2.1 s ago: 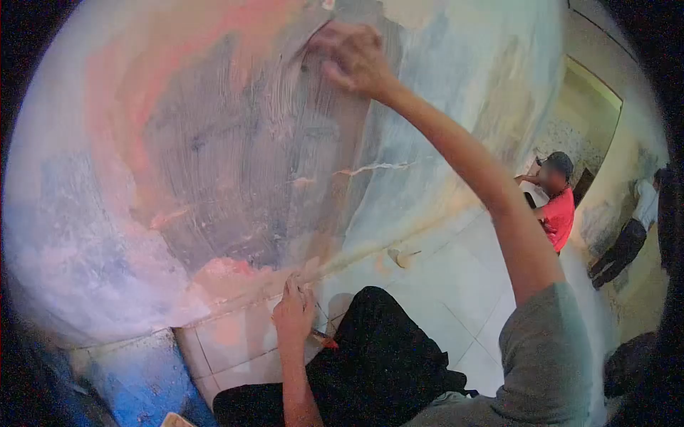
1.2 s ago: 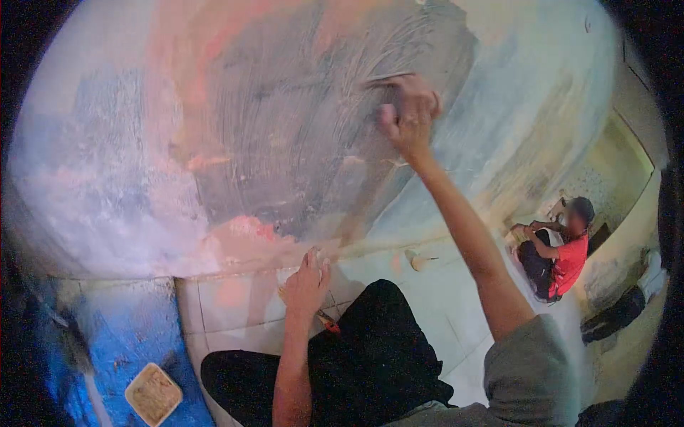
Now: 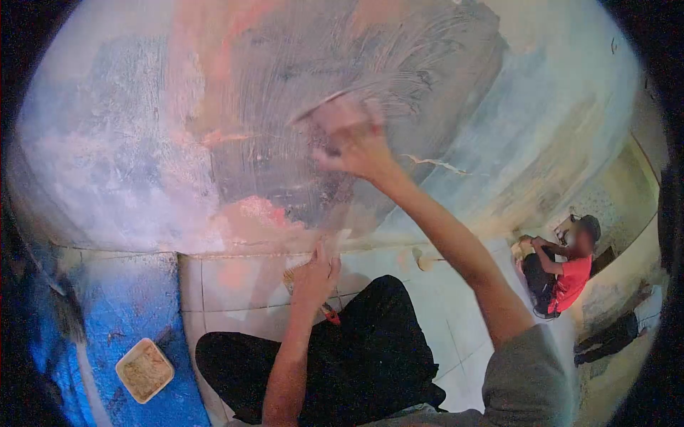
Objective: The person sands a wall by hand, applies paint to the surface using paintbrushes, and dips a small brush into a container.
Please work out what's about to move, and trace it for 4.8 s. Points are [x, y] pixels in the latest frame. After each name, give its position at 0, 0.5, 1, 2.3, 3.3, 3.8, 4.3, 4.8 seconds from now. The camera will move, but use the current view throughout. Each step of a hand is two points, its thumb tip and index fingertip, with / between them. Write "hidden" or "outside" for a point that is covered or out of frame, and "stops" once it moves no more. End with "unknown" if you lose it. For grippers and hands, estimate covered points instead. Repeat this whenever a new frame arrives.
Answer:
flat sanding pad: [324, 108] [412, 63] [307, 65] [311, 11] [270, 99] [392, 68] [331, 176] [320, 199]
right hand: [318, 153]/[321, 118] [368, 85]/[404, 64] [306, 115]/[308, 74] [290, 65]/[306, 17] [283, 131]/[271, 95] [368, 101]/[389, 69] [328, 205]/[328, 178] [329, 222]/[326, 197]

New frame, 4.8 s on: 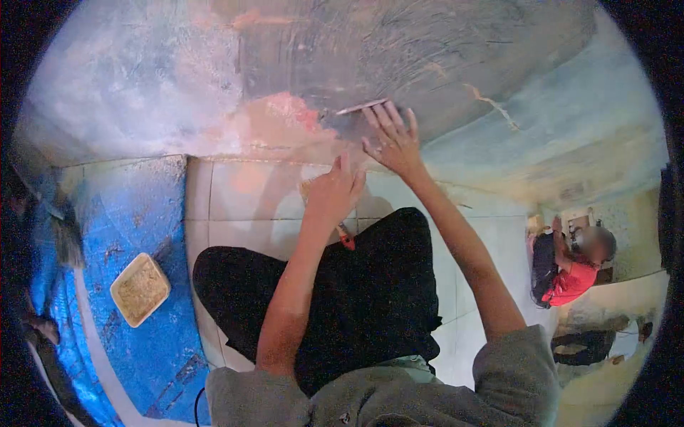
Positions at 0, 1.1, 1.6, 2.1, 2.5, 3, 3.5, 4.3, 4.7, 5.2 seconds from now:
flat sanding pad: [361, 108] [402, 116] [420, 102] [437, 110] [433, 99] [456, 112] [473, 97] [465, 103] [463, 108] [455, 116]
left hand: [362, 172]/[344, 150] [363, 163]/[346, 134] [358, 167]/[351, 142] [359, 169]/[351, 147] [357, 168]/[350, 146] [362, 174]/[357, 152] stops
right hand: [366, 136]/[370, 107] [396, 137]/[419, 116] [407, 129]/[427, 107] [417, 120]/[446, 111] [404, 113]/[438, 102] [432, 124]/[464, 121] [441, 112]/[473, 109] [439, 117]/[467, 111] [435, 119]/[462, 114] [426, 124]/[456, 118]

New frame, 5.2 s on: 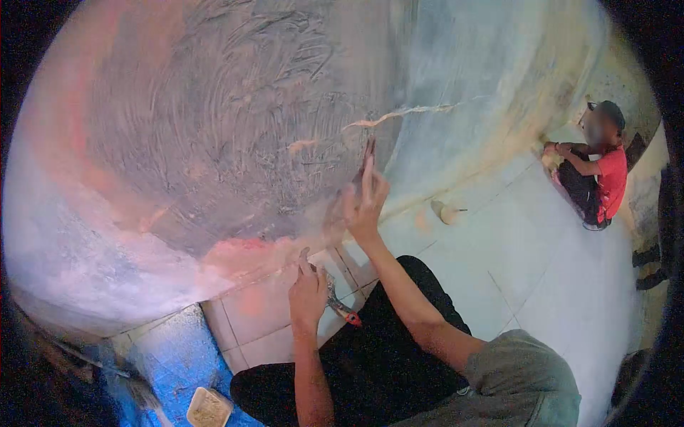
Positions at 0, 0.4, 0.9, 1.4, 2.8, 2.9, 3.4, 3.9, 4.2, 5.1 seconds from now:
flat sanding pad: [369, 155] [368, 162] [361, 167] [369, 126] [286, 49] outside [205, 23] [184, 100] [170, 34] outside
right hand: [348, 184]/[369, 157] [348, 195]/[367, 164] [344, 201]/[357, 169] [346, 171]/[366, 133] [319, 105]/[276, 69] [294, 29]/outside [250, 67]/[213, 33] [239, 104]/[178, 89] [214, 44]/[170, 24] outside

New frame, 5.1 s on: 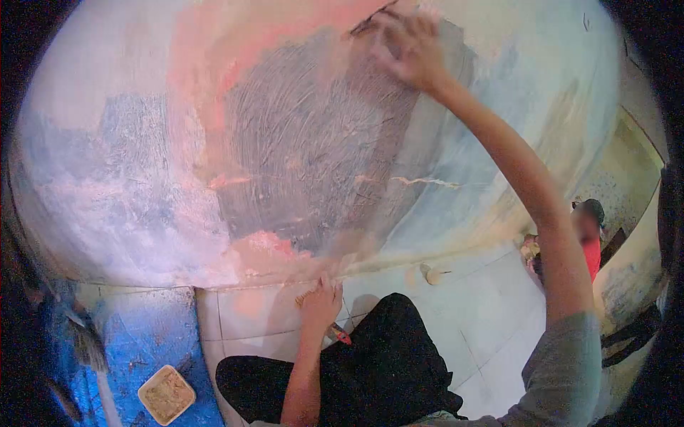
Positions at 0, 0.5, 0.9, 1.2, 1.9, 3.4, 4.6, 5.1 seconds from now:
flat sanding pad: [373, 19] [392, 31] [363, 43] [375, 43] [384, 31] [387, 8] [372, 28] [386, 8]
right hand: [375, 46]/[374, 18] [385, 66]/[383, 38] [384, 54]/[383, 22] [390, 61]/[388, 36] [390, 65]/[391, 26] [377, 55]/[399, 11] [370, 80]/[380, 33] [373, 58]/[394, 15]

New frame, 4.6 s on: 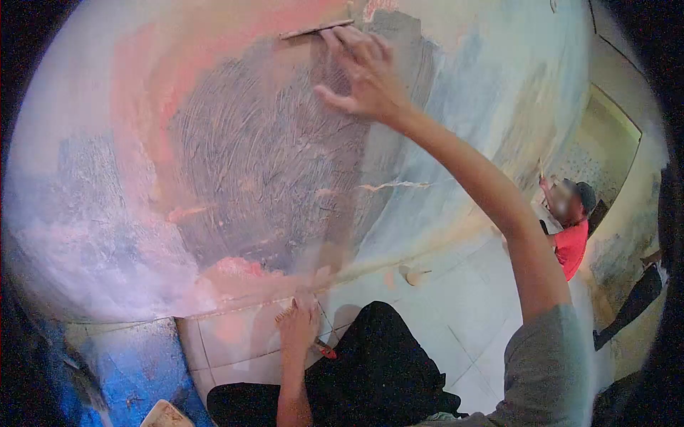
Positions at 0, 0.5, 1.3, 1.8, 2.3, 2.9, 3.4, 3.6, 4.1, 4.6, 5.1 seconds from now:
flat sanding pad: [317, 30] [332, 5] [318, 5] [320, 10] [320, 0] [289, 204] [286, 302] stops
wide paintbrush with red-tipped handle: [320, 345] [320, 345] [320, 345] [320, 345] [320, 345] [320, 345] [308, 331] [303, 323] [242, 329] [296, 338] [469, 56]
left hand: [314, 305]/[298, 296] [313, 305]/[297, 296] [315, 307]/[301, 299] [317, 307]/[300, 293] [315, 311]/[304, 297] [284, 287]/[282, 279] [285, 315]/[272, 312] [271, 323]/[262, 319] [222, 321]/[205, 316] [232, 323]/[217, 317] [237, 326]/[223, 317]
right hand: [318, 87]/[323, 33] [319, 62]/[339, 12] [318, 60]/[331, 6] [318, 66]/[338, 11] [320, 54]/outside [290, 269]/[299, 227] [307, 346]/[318, 332] [307, 340]/[316, 331] [251, 339]/[243, 323] [305, 341]/[295, 331] [410, 76]/[418, 34]

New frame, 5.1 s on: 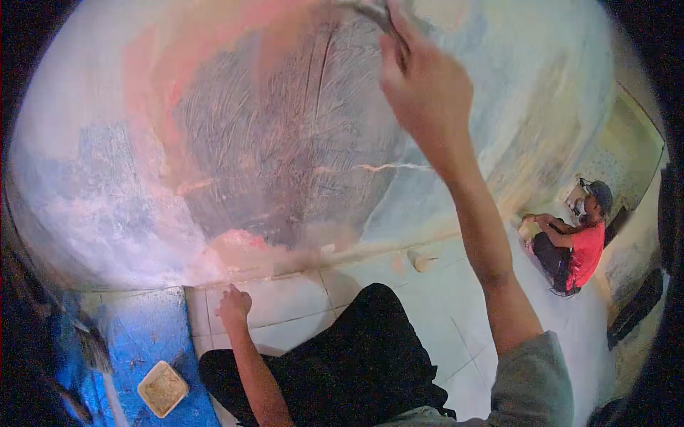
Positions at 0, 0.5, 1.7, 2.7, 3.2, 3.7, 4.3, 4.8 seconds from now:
wide paintbrush with red-tipped handle: [385, 21] [354, 176] [327, 287] [295, 289] [263, 289] stops
small clear plastic paint cup: [418, 262] [418, 262] [418, 262] [382, 264] [294, 297] [297, 291] stops
small thin paintbrush: [432, 259] [432, 259] [432, 259] [390, 253] [302, 292] [307, 287] [357, 212] [328, 159]
left hand: [241, 294]/[230, 286] [248, 296]/[240, 292] [308, 289]/[317, 292] [298, 300]/[272, 284] [261, 301]/[252, 289] [259, 302]/[256, 293] stops
right hand: [381, 54]/[391, 14] [358, 203]/[362, 166] [326, 296]/[331, 291] [379, 266]/[379, 261] [307, 299]/[303, 292] [307, 284]/[307, 279] [354, 208]/[347, 196] [339, 184]/[330, 170]

